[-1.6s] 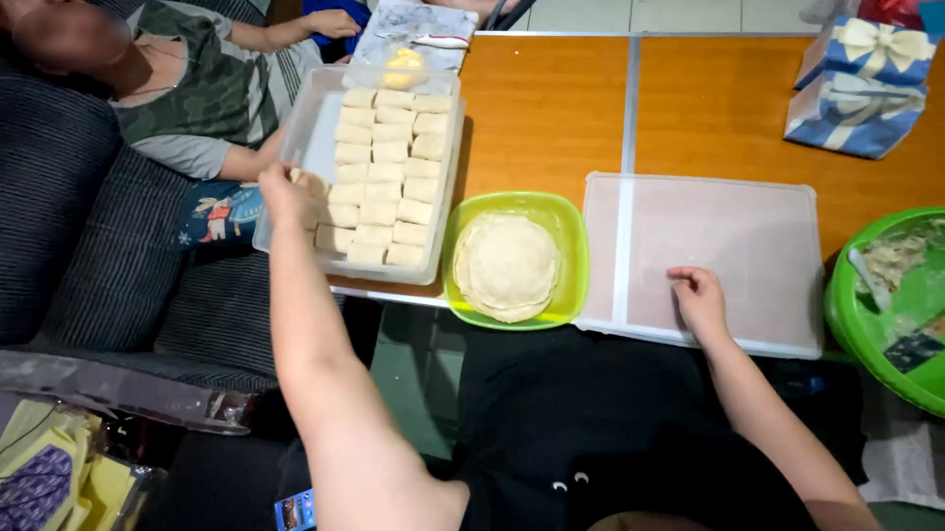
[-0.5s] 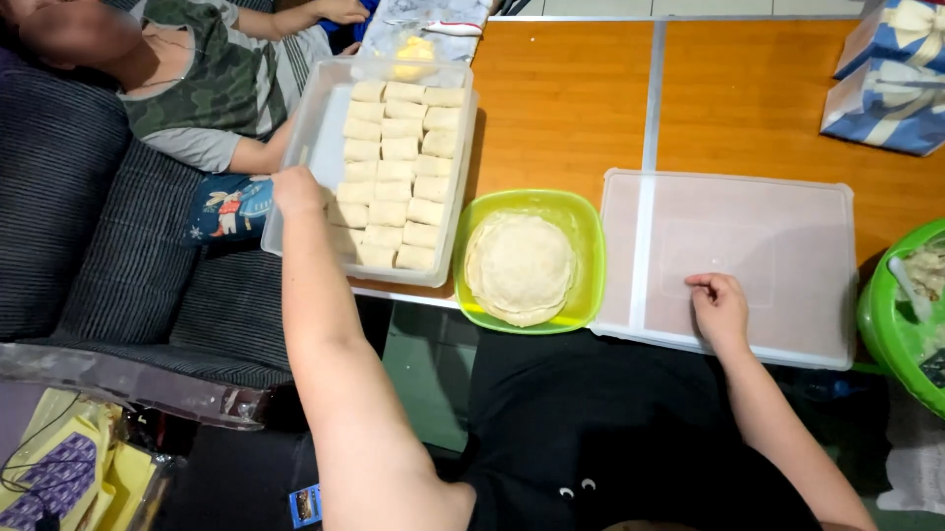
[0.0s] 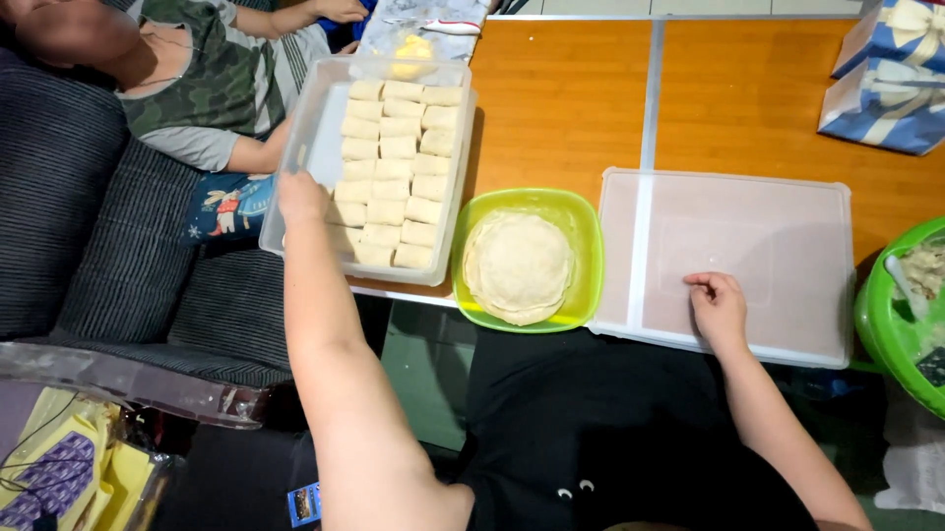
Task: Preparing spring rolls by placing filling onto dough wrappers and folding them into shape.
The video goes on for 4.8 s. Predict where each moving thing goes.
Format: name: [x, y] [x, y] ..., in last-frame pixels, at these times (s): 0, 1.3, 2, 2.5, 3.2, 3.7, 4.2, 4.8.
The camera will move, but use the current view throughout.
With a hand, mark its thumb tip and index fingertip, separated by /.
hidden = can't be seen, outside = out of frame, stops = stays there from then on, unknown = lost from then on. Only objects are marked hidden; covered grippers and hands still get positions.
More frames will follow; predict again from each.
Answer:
round dough wrapper: [520, 261] [520, 261] [520, 261] [520, 261] [524, 254] [521, 262] [540, 251] [557, 241]
left hand: [315, 183]/[306, 180] [308, 167]/[305, 182] [500, 261]/[489, 250] [483, 265]/[477, 255] [494, 250]/[488, 239] [499, 263]/[503, 258] [528, 236]/[543, 203] [551, 209]/[550, 204]
right hand: [696, 288]/[688, 280] [697, 288]/[689, 282] [695, 291]/[688, 281] [661, 280]/[654, 270] [501, 292]/[514, 275] [531, 250]/[538, 253] [551, 223]/[551, 235] [573, 213]/[577, 221]

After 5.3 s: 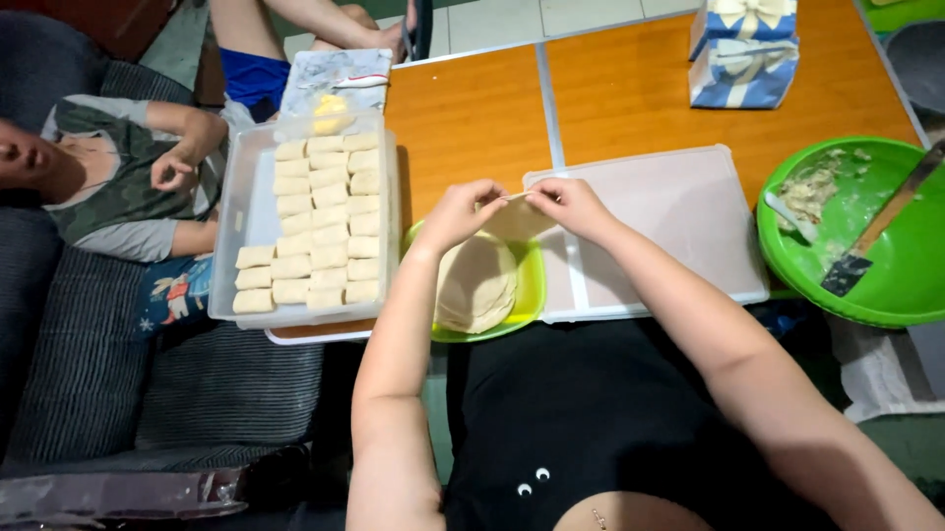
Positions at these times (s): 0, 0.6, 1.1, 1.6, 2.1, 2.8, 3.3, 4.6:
round dough wrapper: [515, 217] [627, 227] [697, 230] [693, 225] [680, 196] stops
left hand: [505, 204]/[504, 196] [615, 215]/[617, 198] [674, 218]/[685, 207] [687, 202]/[693, 190] [670, 157]/[675, 148] [654, 154]/[643, 149] [672, 240]/[679, 217] [453, 284]/[449, 269]
right hand: [528, 198]/[530, 203] [655, 215]/[648, 203] [714, 225]/[708, 216] [714, 200]/[712, 193] [698, 167]/[697, 161] [714, 162]/[713, 160] [692, 227]/[727, 214] [533, 253]/[524, 245]

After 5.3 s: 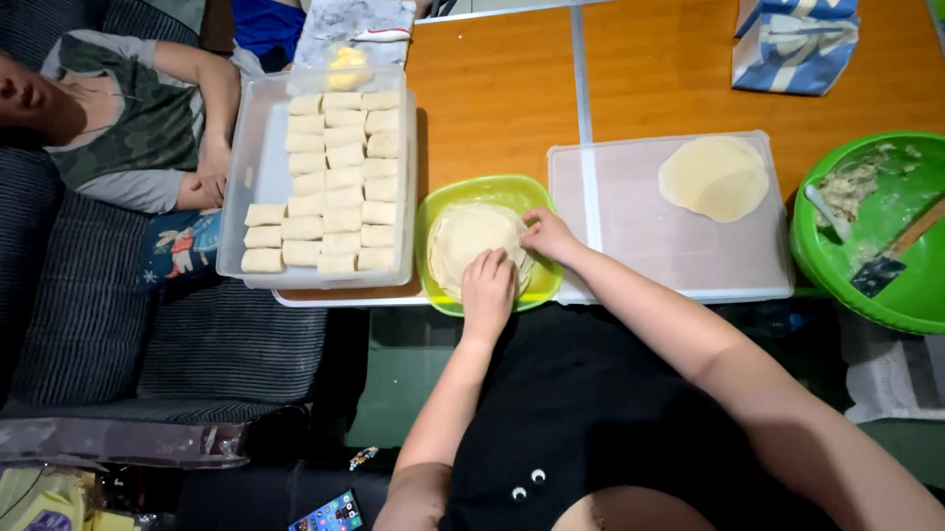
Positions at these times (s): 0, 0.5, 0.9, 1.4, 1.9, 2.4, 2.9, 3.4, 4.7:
left hand: [514, 273]/[510, 263] [517, 271]/[512, 266] [514, 270]/[510, 268] [488, 253]/[487, 235] [467, 224]/[459, 207] [465, 219]/[464, 208] [465, 217]/[468, 207] [455, 287]/[448, 284] [476, 290]/[444, 285]
right hand: [522, 243]/[525, 220] [524, 245]/[524, 225] [524, 235]/[521, 226] [511, 236]/[505, 239] [508, 237]/[514, 233] [500, 232]/[502, 231] [502, 228]/[512, 211] [513, 279]/[509, 268] [496, 300]/[497, 291]

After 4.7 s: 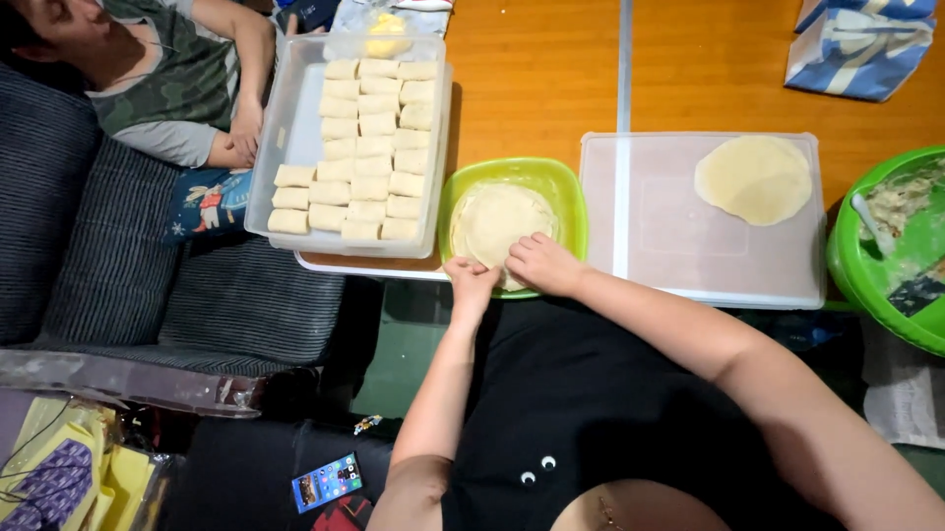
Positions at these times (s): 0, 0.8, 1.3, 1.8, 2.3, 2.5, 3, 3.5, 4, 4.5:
round dough wrapper with ragged edge: [501, 227] [500, 224] [500, 223] [498, 223] [500, 215] [502, 208] [504, 184] [504, 164] [521, 150] [562, 186]
left hand: [496, 266]/[464, 258] [502, 272]/[487, 253] [498, 259]/[494, 256] [499, 249]/[492, 230] [489, 231]/[481, 222] [484, 219]/[481, 209] [485, 185]/[480, 176] [484, 154]/[480, 146] [498, 142]/[496, 130] [565, 163]/[569, 149]
right hand: [516, 276]/[518, 268] [509, 261]/[512, 257] [512, 274]/[513, 255] [518, 239]/[517, 231] [510, 231]/[506, 217] [517, 231]/[519, 218] [515, 195]/[511, 188] [516, 159]/[514, 150] [537, 147]/[535, 140] [591, 180]/[588, 163]

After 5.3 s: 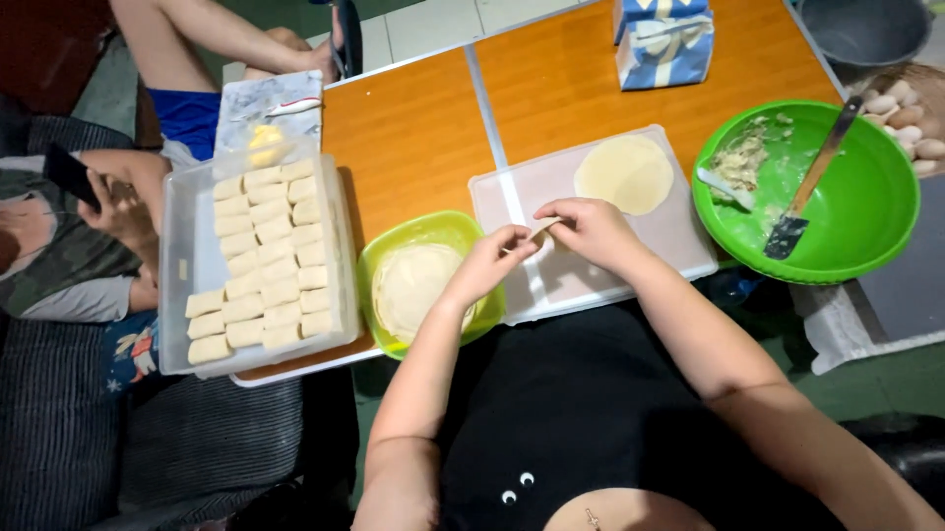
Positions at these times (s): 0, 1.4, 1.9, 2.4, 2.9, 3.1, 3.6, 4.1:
round dough wrapper with ragged edge: [540, 235] [564, 222] [556, 194] [560, 186] [549, 183] [547, 190] stops
left hand: [534, 245]/[532, 239] [539, 203]/[537, 198] [532, 165]/[532, 155] [537, 156]/[534, 153] [513, 162]/[508, 151] [483, 172]/[480, 159] [386, 290]/[381, 278] [376, 300]/[373, 293]
right hand: [551, 226]/[539, 215] [598, 213]/[583, 204] [576, 177]/[577, 165] [585, 169]/[590, 156] [585, 173]/[575, 165] [576, 191]/[563, 180] [464, 245]/[453, 225] [452, 245]/[454, 243]

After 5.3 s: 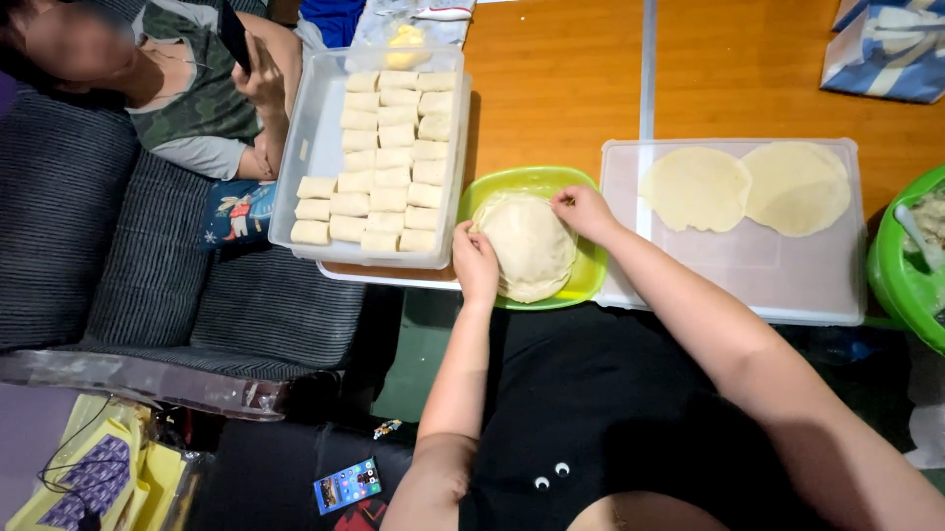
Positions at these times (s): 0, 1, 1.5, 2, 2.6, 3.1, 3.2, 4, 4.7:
round dough wrapper: [527, 242] [528, 242] [530, 244] [529, 244] [534, 250] [531, 249] [533, 249] [541, 246] [552, 248]
left hand: [480, 234]/[471, 222] [486, 230]/[461, 220] [502, 227]/[493, 218] [497, 225]/[483, 211] [504, 229]/[497, 217] [509, 255]/[499, 250] [506, 251]/[499, 248] [524, 253]/[519, 247] [548, 275]/[537, 241]
right hand: [553, 206]/[554, 206] [546, 202]/[547, 202] [538, 209]/[542, 205] [547, 201]/[546, 195] [514, 221]/[499, 220] [521, 221]/[515, 217] [524, 224]/[520, 217] [539, 228]/[525, 217] [571, 249]/[561, 235]

